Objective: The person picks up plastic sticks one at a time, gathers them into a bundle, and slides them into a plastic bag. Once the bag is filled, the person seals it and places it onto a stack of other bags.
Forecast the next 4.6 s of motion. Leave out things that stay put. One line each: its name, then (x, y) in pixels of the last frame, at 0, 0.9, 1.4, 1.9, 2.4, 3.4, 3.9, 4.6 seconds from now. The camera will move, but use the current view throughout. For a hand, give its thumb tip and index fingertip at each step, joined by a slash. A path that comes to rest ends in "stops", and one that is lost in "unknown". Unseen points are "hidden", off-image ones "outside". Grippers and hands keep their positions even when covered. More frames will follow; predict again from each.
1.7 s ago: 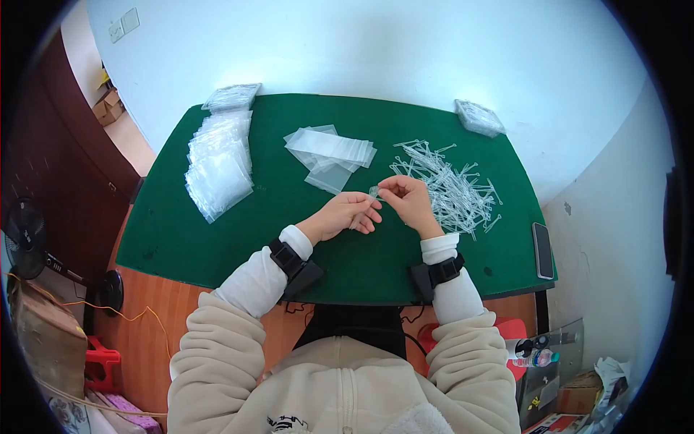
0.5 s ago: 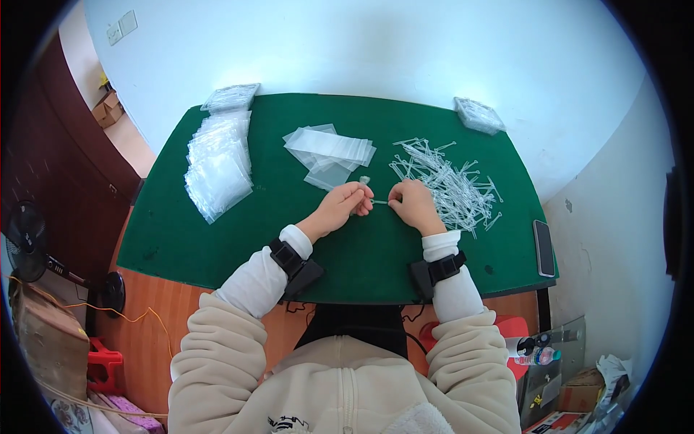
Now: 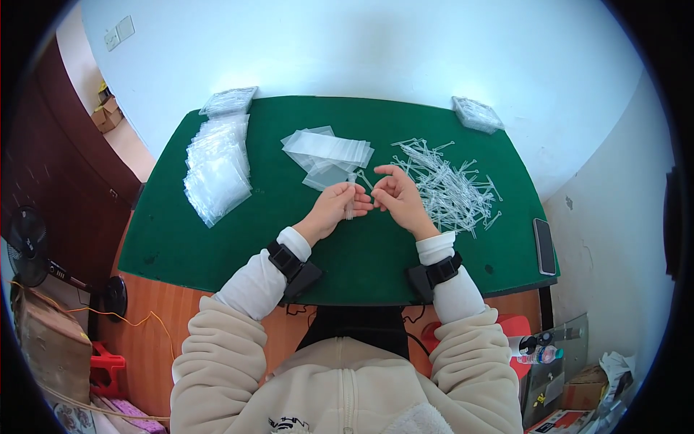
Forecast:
bundle of clear plastic sticks: (350, 197) (357, 202) (361, 207) (363, 204) (364, 197) (334, 185) (348, 194) (362, 203)
clear plastic stick: (369, 184) (388, 178) (373, 187) hidden hidden hidden hidden hidden
clear plastic stick: hidden hidden hidden hidden hidden (390, 183) (364, 206) hidden
left hand: (352, 185)/(363, 191) (362, 192)/(372, 200) (365, 195)/(376, 204) (367, 197)/(376, 205) (363, 193)/(373, 200) (340, 175)/(350, 179) (348, 183)/(357, 190) (364, 197)/(373, 206)
right hand: (377, 191)/(374, 175) (388, 185)/(383, 165) (375, 189)/(375, 175) (375, 191)/(372, 182) (376, 189)/(373, 182) (404, 182)/(398, 180) (373, 204)/(367, 198) (375, 193)/(375, 184)

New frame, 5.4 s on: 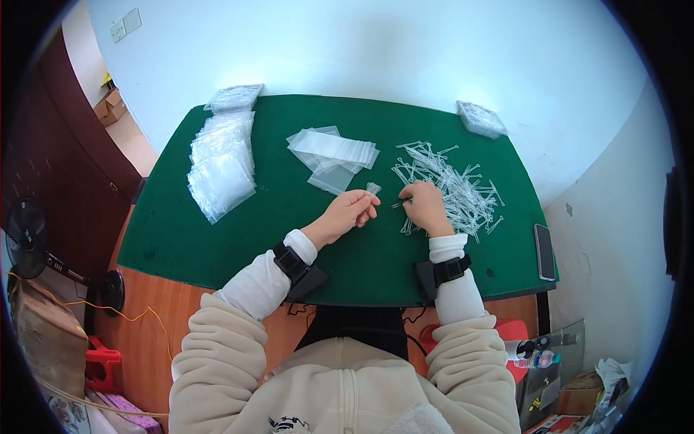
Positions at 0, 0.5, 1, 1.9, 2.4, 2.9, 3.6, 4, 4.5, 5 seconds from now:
bundle of clear plastic sticks: (368, 197) (367, 196) (366, 196) (352, 194) (351, 191) (350, 190) (365, 195) (367, 194) (366, 191) (364, 189)
clear plastic stick: (403, 202) (406, 203) (401, 198) (379, 176) (355, 188) hidden hidden hidden hidden hidden
left hand: (370, 199)/(377, 205) (369, 196)/(377, 202) (367, 195)/(375, 203) (355, 183)/(364, 187) (346, 177)/(359, 179) unknown
right hand: (408, 202)/(403, 197) (424, 193)/(422, 190) (403, 206)/(410, 193) (391, 185)/(393, 183) (364, 204)/(366, 203) (363, 209)/(362, 207) (385, 185)/(386, 178) (381, 188)/(379, 186) (382, 187)/(380, 186) (394, 204)/(399, 198)

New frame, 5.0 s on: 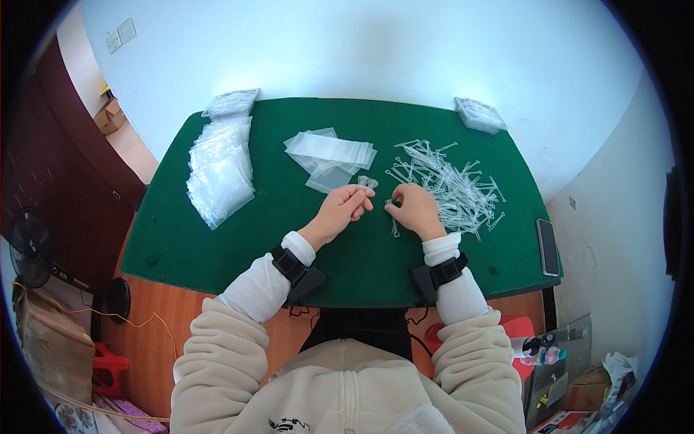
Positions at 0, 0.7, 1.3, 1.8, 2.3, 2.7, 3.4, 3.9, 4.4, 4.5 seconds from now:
bundle of clear plastic sticks: (363, 190) (363, 189) (359, 186) (351, 186) (354, 185) (360, 197) (369, 201) (358, 196) (332, 184) (331, 184)
clear plastic stick: (391, 204) (385, 199) (368, 191) (363, 189) (361, 191) hidden hidden hidden hidden hidden
left hand: (364, 193)/(374, 195) (363, 192)/(373, 193) (358, 186)/(368, 189) (348, 179)/(357, 177) (351, 180)/(361, 178) (359, 185)/(371, 185) (370, 204)/(374, 209) (363, 195)/(370, 199) (336, 171)/(344, 175) (335, 171)/(343, 175)
right hand: (394, 204)/(399, 198) (385, 197)/(384, 193) (384, 189)/(386, 188) (368, 207)/(365, 207) (364, 203)/(361, 209) (364, 203)/(360, 211) (406, 191)/(406, 192) (414, 203)/(412, 201) (415, 203)/(415, 201) (408, 203)/(409, 201)

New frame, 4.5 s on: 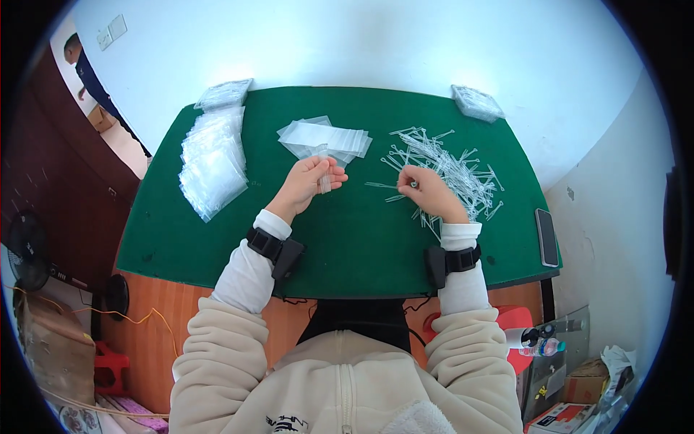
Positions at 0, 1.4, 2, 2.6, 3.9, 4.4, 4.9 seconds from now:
bundle of clear plastic sticks: (324, 173) (361, 195) (363, 195) (363, 192) (280, 146) stops
left hand: (329, 160)/(336, 163) (364, 198)/(371, 199) (365, 201)/(370, 203) (367, 201)/(369, 204) (285, 140)/(293, 138) stops
right hand: (403, 190)/(404, 188) (369, 190)/(370, 187) (364, 196)/(368, 193) (364, 195)/(368, 193) (336, 145)/(335, 136) (321, 143)/(322, 142) (355, 143)/(355, 140)

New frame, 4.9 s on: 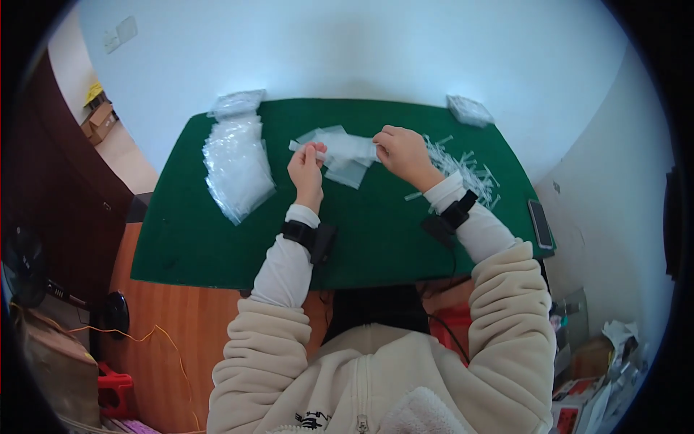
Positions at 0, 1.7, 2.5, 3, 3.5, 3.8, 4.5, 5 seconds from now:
bundle of clear plastic sticks: (307, 151) (360, 173) (377, 213) (383, 209) (384, 209) (378, 177) (370, 175) (383, 176)
clear zip bag: (350, 146) (375, 181) (372, 245) (374, 239) (385, 213) (378, 181) (370, 177) (378, 176)
left hand: (310, 144)/(315, 143) (359, 167)/(366, 165) (384, 206)/(386, 214) (372, 214)/(367, 211) (377, 197)/(373, 194) (371, 172)/(365, 170) (354, 163)/(352, 165) (359, 164)/(359, 171)
right hand: (379, 149)/(379, 147) (371, 191)/(380, 157) (375, 181)/(376, 191) (382, 181)/(389, 187) (397, 165)/(387, 172) (398, 164)/(388, 172) (392, 166)/(392, 177) (408, 159)/(405, 170)

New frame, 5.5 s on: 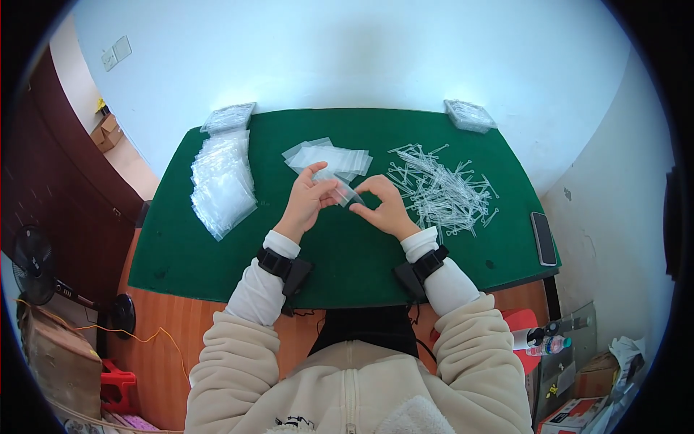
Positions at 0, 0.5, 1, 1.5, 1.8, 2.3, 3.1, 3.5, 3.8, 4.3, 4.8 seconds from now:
bundle of clear plastic sticks: (337, 189) (347, 210) (344, 187) (349, 198) (363, 234) (364, 230) (371, 227) (365, 222) (357, 225) (359, 228) (366, 234)
clear zip bag: (336, 188) (348, 211) (343, 188) (349, 201) (362, 235) (364, 231) (368, 225) (365, 219) (356, 222) (357, 225) (365, 231)
left hand: (332, 178)/(329, 166) (334, 182)/(333, 179) (322, 171)/(324, 176) (330, 182)/(329, 190) (359, 212)/(354, 217) (357, 204)/(353, 210) (348, 203)/(343, 203) (342, 202)/(339, 201) (342, 203)/(339, 202) (343, 201)/(342, 200) (352, 207)/(346, 207)
right hand: (358, 195)/(364, 189) (355, 206)/(359, 210) (362, 194)/(364, 198) (376, 181)/(375, 186) (361, 195)/(359, 201) (358, 196)/(358, 200) (360, 200)/(360, 196) (371, 194)/(373, 194) (366, 195)/(368, 195) (366, 196)/(368, 194) (361, 203)/(363, 201)

